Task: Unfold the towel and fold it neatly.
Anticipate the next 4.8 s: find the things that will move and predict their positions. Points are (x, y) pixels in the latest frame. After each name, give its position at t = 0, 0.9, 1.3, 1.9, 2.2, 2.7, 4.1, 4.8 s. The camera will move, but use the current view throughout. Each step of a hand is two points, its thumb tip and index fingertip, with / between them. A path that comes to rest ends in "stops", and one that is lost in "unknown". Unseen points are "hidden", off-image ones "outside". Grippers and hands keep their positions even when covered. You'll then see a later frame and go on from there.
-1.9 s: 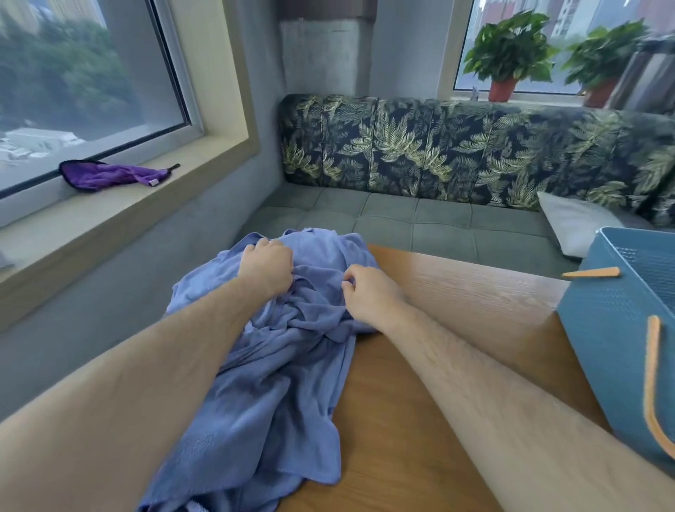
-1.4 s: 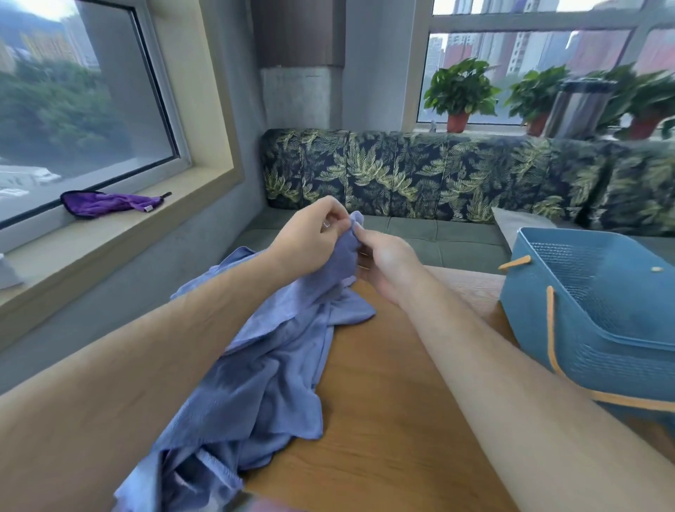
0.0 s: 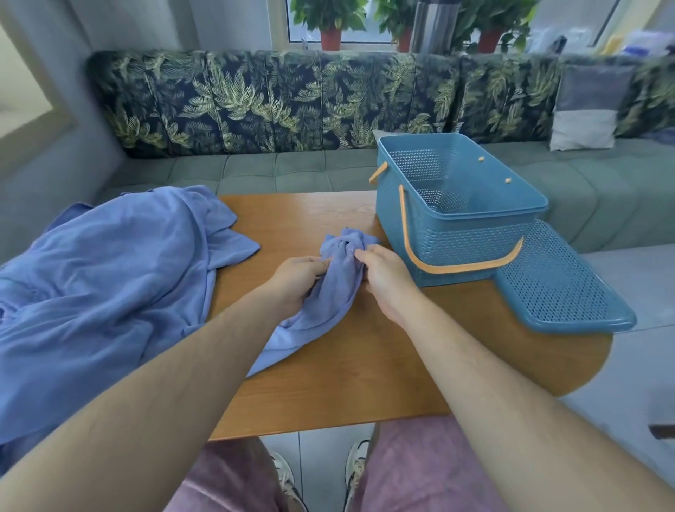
blue towel: (322, 296) (292, 195) (276, 189) (283, 154) (299, 249) (307, 297) (314, 367) (314, 362)
left hand: (335, 263)/(331, 274) (151, 101)/(123, 101) (100, 28)/(92, 17) (162, 73)/(162, 62) (216, 263)/(215, 263) (225, 355)/(231, 343) (271, 322)/(265, 307) (247, 301)/(240, 307)
right hand: (354, 254)/(346, 260) (406, 83)/(385, 72) (421, 55)/(406, 32) (390, 83)/(384, 64) (383, 257)/(384, 252) (393, 336)/(386, 325) (351, 324)/(361, 313) (365, 304)/(370, 300)

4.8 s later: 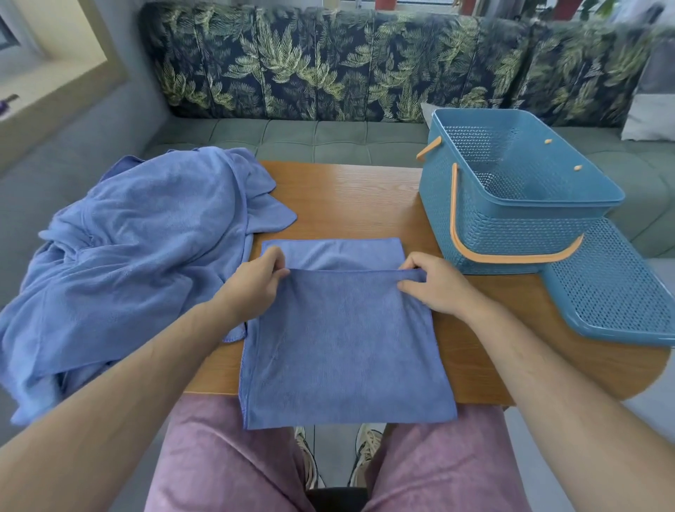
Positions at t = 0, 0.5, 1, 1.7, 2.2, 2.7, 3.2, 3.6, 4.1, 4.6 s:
blue towel: (343, 336) (342, 319) (332, 306) (334, 303) (344, 286) (361, 276) (353, 152) (346, 269) (350, 299) (346, 286)
left hand: (283, 269)/(276, 273) (286, 266)/(279, 258) (275, 234)/(272, 238) (257, 239)/(250, 243) (238, 204)/(249, 203) (209, 128)/(215, 138) (226, 83)/(237, 80) (264, 312)/(270, 310) (262, 306)/(261, 311) (278, 250)/(273, 257)
right hand: (401, 286)/(406, 282) (391, 258)/(397, 259) (395, 246)/(402, 253) (412, 255)/(415, 261) (453, 217)/(454, 216) (524, 162)/(503, 166) (466, 102)/(458, 90) (426, 309)/(419, 307) (440, 316)/(436, 316) (419, 259)/(421, 266)

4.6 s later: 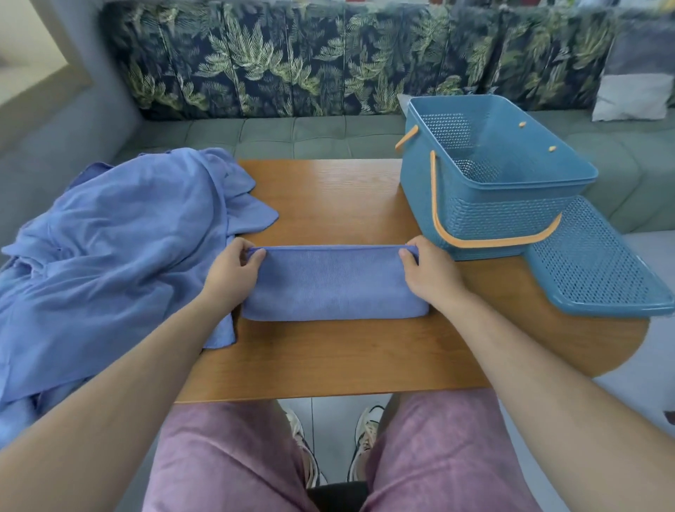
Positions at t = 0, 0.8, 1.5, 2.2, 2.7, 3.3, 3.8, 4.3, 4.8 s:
blue towel: (333, 282) (333, 278) (329, 290) (334, 316) (328, 309) (326, 285) (320, 251) (298, 182) (296, 185)
left hand: (261, 250)/(256, 257) (312, 268)/(313, 246) (285, 311)/(277, 319) (304, 409)/(302, 374) (293, 292)/(288, 296) (303, 254)/(298, 244) (321, 255)/(318, 231) (294, 194)/(289, 187) (198, 205)/(194, 202)
right hand: (404, 249)/(407, 256) (356, 271)/(362, 248) (360, 301)/(353, 291) (380, 393)/(367, 372) (366, 288)/(367, 286) (351, 241)/(351, 229) (329, 258)/(330, 238) (304, 186)/(307, 176) (205, 203)/(204, 193)

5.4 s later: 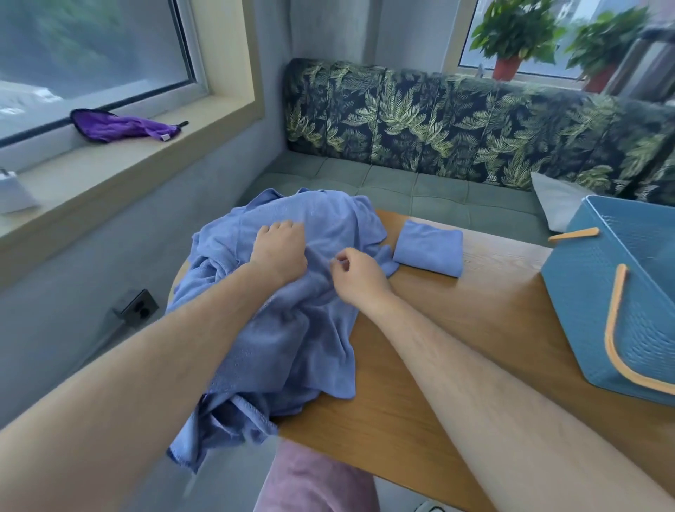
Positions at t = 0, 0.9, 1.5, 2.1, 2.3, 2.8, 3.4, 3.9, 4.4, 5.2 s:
blue towel: (306, 259) (361, 368) (384, 371) (458, 271) (507, 284) (570, 310) (521, 247) (487, 321) (477, 362) (457, 395)
left hand: (295, 245)/(295, 240) (346, 324)/(322, 312) (373, 320)/(365, 329) (378, 131)/(384, 150) (393, 111)/(394, 144) (445, 60)/(459, 51) (447, 96)/(447, 99) (393, 327)/(400, 332) (385, 374)/(381, 389) (453, 415)/(435, 374)
right hand: (334, 257)/(337, 270) (425, 339)/(423, 344) (434, 326)/(435, 336) (659, 170)/(650, 198) outside outside outside (596, 391)/(588, 380) (583, 436)/(562, 454) (473, 415)/(485, 378)

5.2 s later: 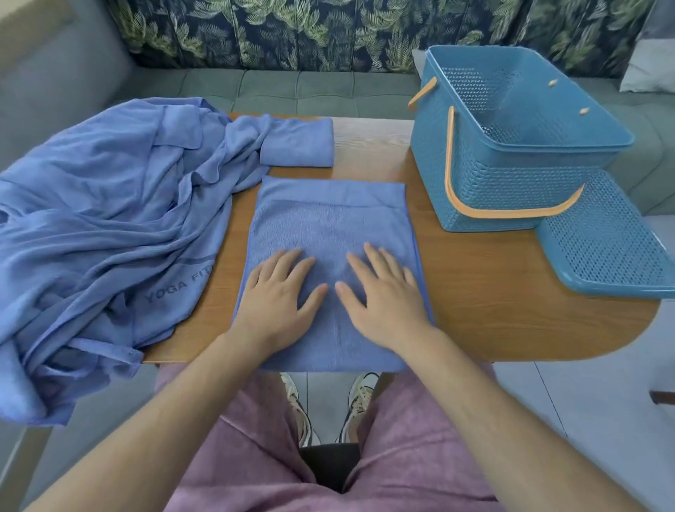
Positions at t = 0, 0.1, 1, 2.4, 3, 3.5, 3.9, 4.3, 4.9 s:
blue towel: (331, 272) (333, 274) (331, 298) (332, 296) (317, 265) (307, 218) (301, 207) (309, 79) (318, 224)
left hand: (322, 289)/(309, 261) (327, 259)/(316, 235) (293, 221)/(277, 219) (268, 209)/(265, 211) (232, 158)/(217, 161) (153, 81)/(153, 71) outside/(130, 8) outside (232, 252)/(230, 253)
right hand: (342, 284)/(354, 251) (342, 250)/(349, 220) (379, 228)/(386, 224) (384, 203)/(388, 204) (388, 160)/(389, 159) (457, 95)/(450, 89) (467, 49)/(468, 63) (461, 1)/outside (407, 272)/(405, 271)

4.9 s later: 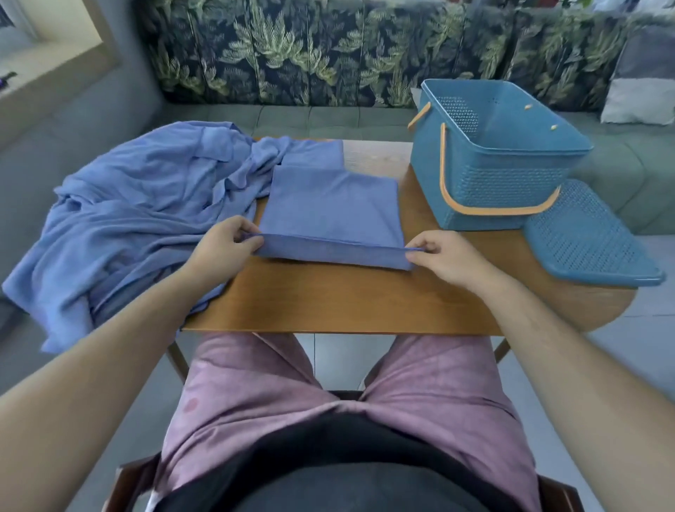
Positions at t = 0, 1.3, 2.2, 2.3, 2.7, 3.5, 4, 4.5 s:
blue towel: (332, 216) (337, 230) (335, 231) (338, 235) (347, 245) (346, 241) (342, 229) (341, 226)
left hand: (260, 238)/(258, 239) (322, 203)/(320, 191) (307, 243)/(301, 230) (316, 264)/(311, 249) (317, 311)/(324, 294) (302, 273)/(300, 275) (309, 188)/(298, 210) (340, 224)/(343, 206)
right hand: (409, 258)/(407, 257) (363, 207)/(367, 191) (351, 248)/(353, 241) (369, 241)/(367, 237) (389, 313)/(376, 296) (389, 284)/(386, 280) (380, 201)/(383, 215) (344, 224)/(345, 209)

